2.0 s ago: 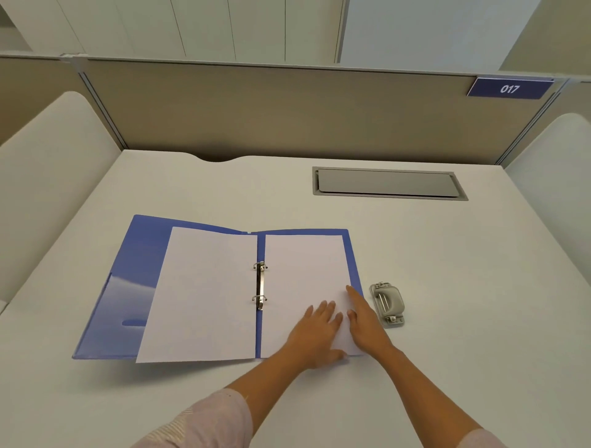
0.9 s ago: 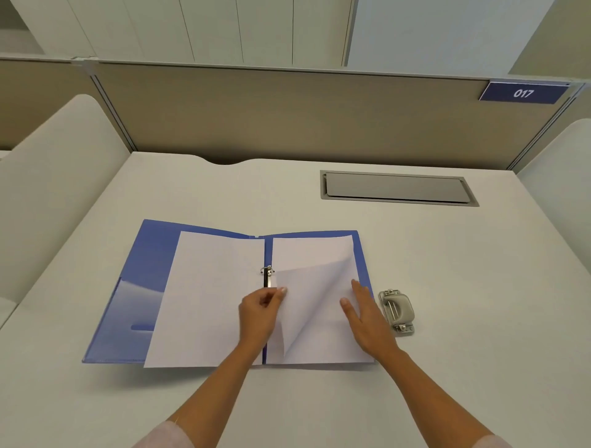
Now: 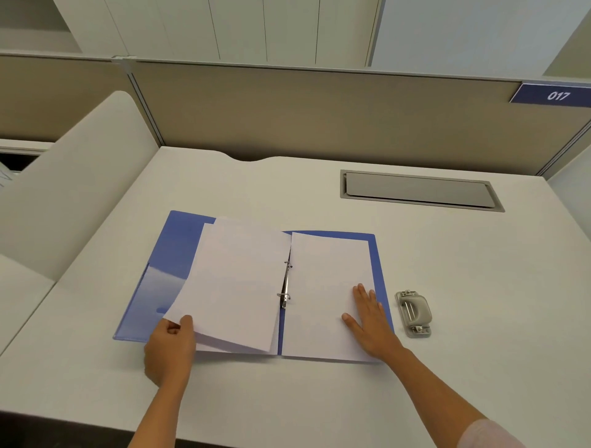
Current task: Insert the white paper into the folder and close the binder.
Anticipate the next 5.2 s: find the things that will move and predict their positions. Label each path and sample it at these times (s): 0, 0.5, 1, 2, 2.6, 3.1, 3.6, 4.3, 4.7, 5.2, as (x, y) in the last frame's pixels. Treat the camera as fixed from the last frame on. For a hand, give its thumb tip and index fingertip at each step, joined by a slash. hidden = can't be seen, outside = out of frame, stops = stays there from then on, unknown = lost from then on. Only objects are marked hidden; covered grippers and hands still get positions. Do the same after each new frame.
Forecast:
white paper sheets: (235, 288) (238, 285) (238, 285) (246, 276) (234, 288) (236, 289) (241, 294) (269, 279) (324, 290) (328, 299)
left hand: (182, 319)/(182, 335) (303, 312)/(301, 301) (350, 352)/(342, 314) (217, 320)/(219, 332) (191, 326)/(174, 333) (246, 287)/(190, 274) (232, 294)/(187, 294) (273, 254)/(266, 238) (316, 262)/(314, 261) (296, 301)/(282, 276)
right hand: (345, 312)/(357, 285) (354, 310)/(364, 285) (367, 303)/(373, 284) (316, 303)/(321, 277) (297, 308)/(300, 282) (318, 313)/(322, 283) (319, 314)/(323, 283) (329, 316)/(335, 284) (363, 284)/(354, 279) (364, 295)/(371, 278)

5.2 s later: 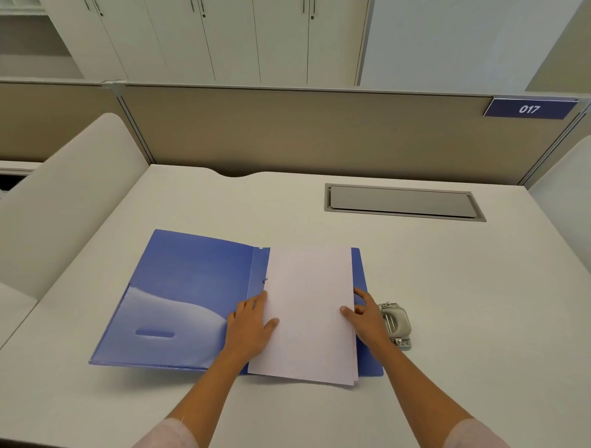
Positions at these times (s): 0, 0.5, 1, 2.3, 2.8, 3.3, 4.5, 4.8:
left hand: (275, 315)/(263, 290) (269, 303)/(271, 307) (275, 300)/(272, 300) (279, 305)/(273, 296) (265, 294)/(259, 293) (272, 300)/(263, 310) (267, 301)/(260, 302) (267, 299)/(265, 303)
right hand: (343, 308)/(351, 291) (353, 303)/(358, 292) (353, 307)/(358, 294) (339, 313)/(357, 291) (316, 309)/(324, 280) (308, 315)/(317, 287) stops

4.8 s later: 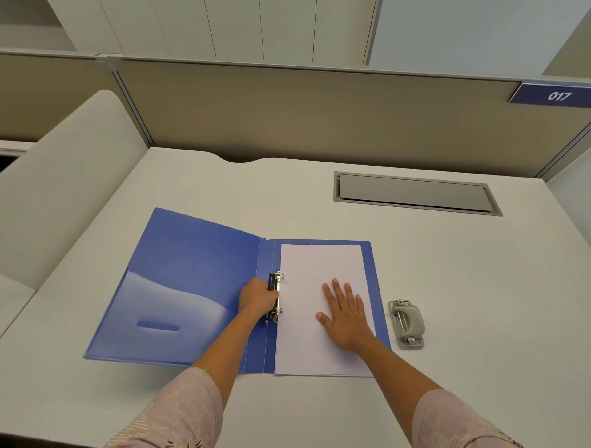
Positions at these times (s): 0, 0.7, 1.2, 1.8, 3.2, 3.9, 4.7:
blue ring binder: (248, 299) (248, 299) (248, 299) (258, 300) (329, 304) (277, 286) (220, 238)
left hand: (274, 294)/(272, 297) (285, 285)/(280, 288) (289, 288)/(286, 281) (172, 257)/(132, 234) (339, 330)/(329, 291) (279, 314)/(267, 287) (221, 263)/(214, 235)
right hand: (320, 312)/(326, 282) (321, 311)/(327, 281) (320, 313)/(327, 282) (320, 312)/(328, 282) (370, 298)/(375, 280) (294, 339)/(300, 303) (243, 282)/(246, 255)

